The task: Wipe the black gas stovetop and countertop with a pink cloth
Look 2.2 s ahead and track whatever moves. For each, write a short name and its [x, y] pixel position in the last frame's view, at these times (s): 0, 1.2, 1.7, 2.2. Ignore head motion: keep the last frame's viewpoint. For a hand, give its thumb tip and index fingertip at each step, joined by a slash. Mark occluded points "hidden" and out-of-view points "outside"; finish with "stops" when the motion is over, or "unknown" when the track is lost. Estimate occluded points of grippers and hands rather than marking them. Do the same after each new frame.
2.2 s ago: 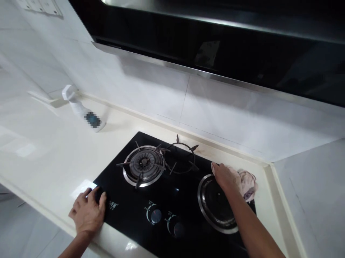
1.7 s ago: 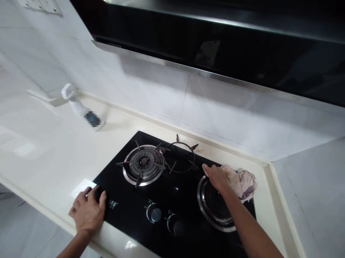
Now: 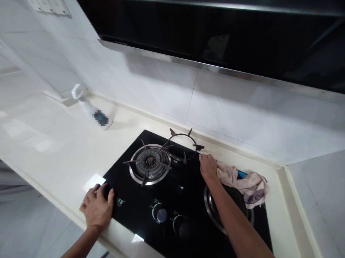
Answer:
pink cloth: [243, 182] [217, 175] [193, 182] [201, 173]
right hand: [201, 157]/[200, 157] [187, 170]/[188, 169] [168, 209]/[168, 207] [201, 184]/[198, 178]

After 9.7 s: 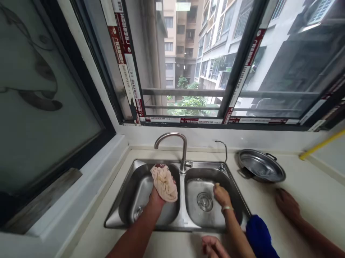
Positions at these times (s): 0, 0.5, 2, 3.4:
pink cloth: [164, 183] [155, 168] [157, 170] [163, 171]
left hand: [161, 176]/[168, 172] [148, 162]/[157, 161] [150, 163]/[158, 162] [156, 164]/[164, 164]

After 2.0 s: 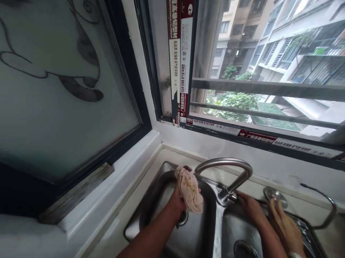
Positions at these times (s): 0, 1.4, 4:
pink cloth: [189, 188] [196, 191] [187, 187]
right hand: [240, 196]/[236, 195] [240, 197]/[234, 196] [183, 172]/[186, 178]

